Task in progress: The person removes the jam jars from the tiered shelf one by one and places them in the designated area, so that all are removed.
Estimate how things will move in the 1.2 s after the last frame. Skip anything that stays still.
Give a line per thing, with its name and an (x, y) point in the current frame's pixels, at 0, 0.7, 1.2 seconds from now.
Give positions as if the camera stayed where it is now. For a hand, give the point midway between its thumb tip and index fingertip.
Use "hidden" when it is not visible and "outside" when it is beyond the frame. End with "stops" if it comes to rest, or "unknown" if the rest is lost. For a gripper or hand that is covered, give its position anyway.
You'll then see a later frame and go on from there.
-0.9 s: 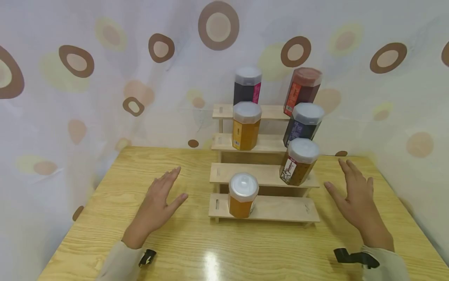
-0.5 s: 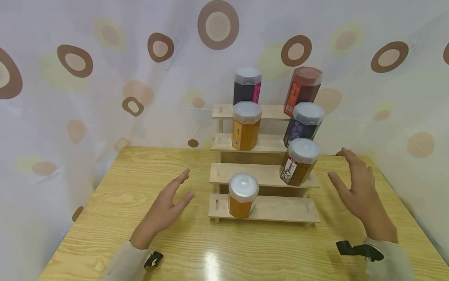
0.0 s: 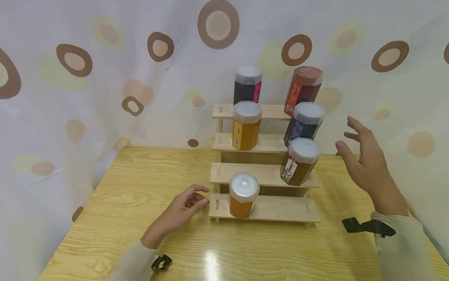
left hand: (213, 193) (223, 205) (223, 205)
right hand: (343, 130) (322, 81) (304, 80)

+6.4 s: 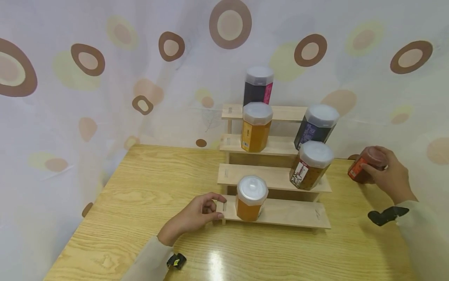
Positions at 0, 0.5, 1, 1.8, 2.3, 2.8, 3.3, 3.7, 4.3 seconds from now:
right hand: (370, 154) (368, 154) (368, 154) (374, 147) (377, 127) (369, 108) (358, 93) (343, 82) (321, 76)

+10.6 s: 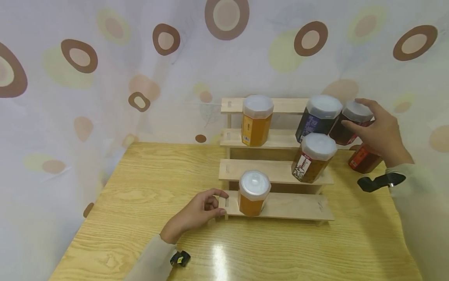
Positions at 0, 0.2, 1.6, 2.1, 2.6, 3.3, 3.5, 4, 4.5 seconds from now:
dark jam jar with pink label: (350, 123) (347, 130) (337, 146) (338, 147) (336, 147) (337, 147) (336, 151) stops
right hand: (350, 112) (346, 119) (336, 141) (335, 141) (336, 142) (337, 141) (339, 138) (350, 126) (348, 117)

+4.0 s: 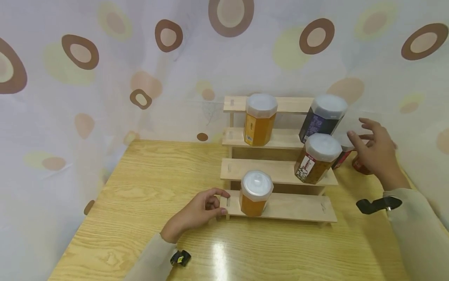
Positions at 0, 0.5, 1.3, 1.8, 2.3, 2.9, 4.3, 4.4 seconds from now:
dark jam jar with purple label: (323, 118) (323, 118) (323, 118) (323, 118) (323, 118) (322, 118) (343, 113) (346, 113)
right hand: (354, 126) (353, 117) (345, 112) (335, 113) (328, 114) (322, 114) (344, 105) (347, 106)

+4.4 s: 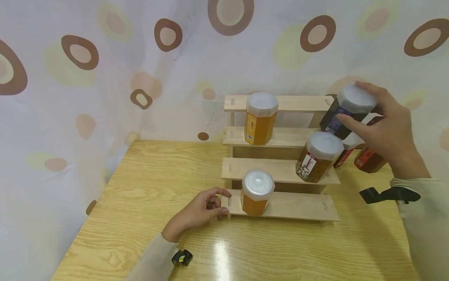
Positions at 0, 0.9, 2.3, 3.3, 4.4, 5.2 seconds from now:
dark jam jar with purple label: (347, 112) (373, 131) (355, 168) (351, 171) stops
right hand: (348, 104) (377, 122) (354, 160) (351, 165) stops

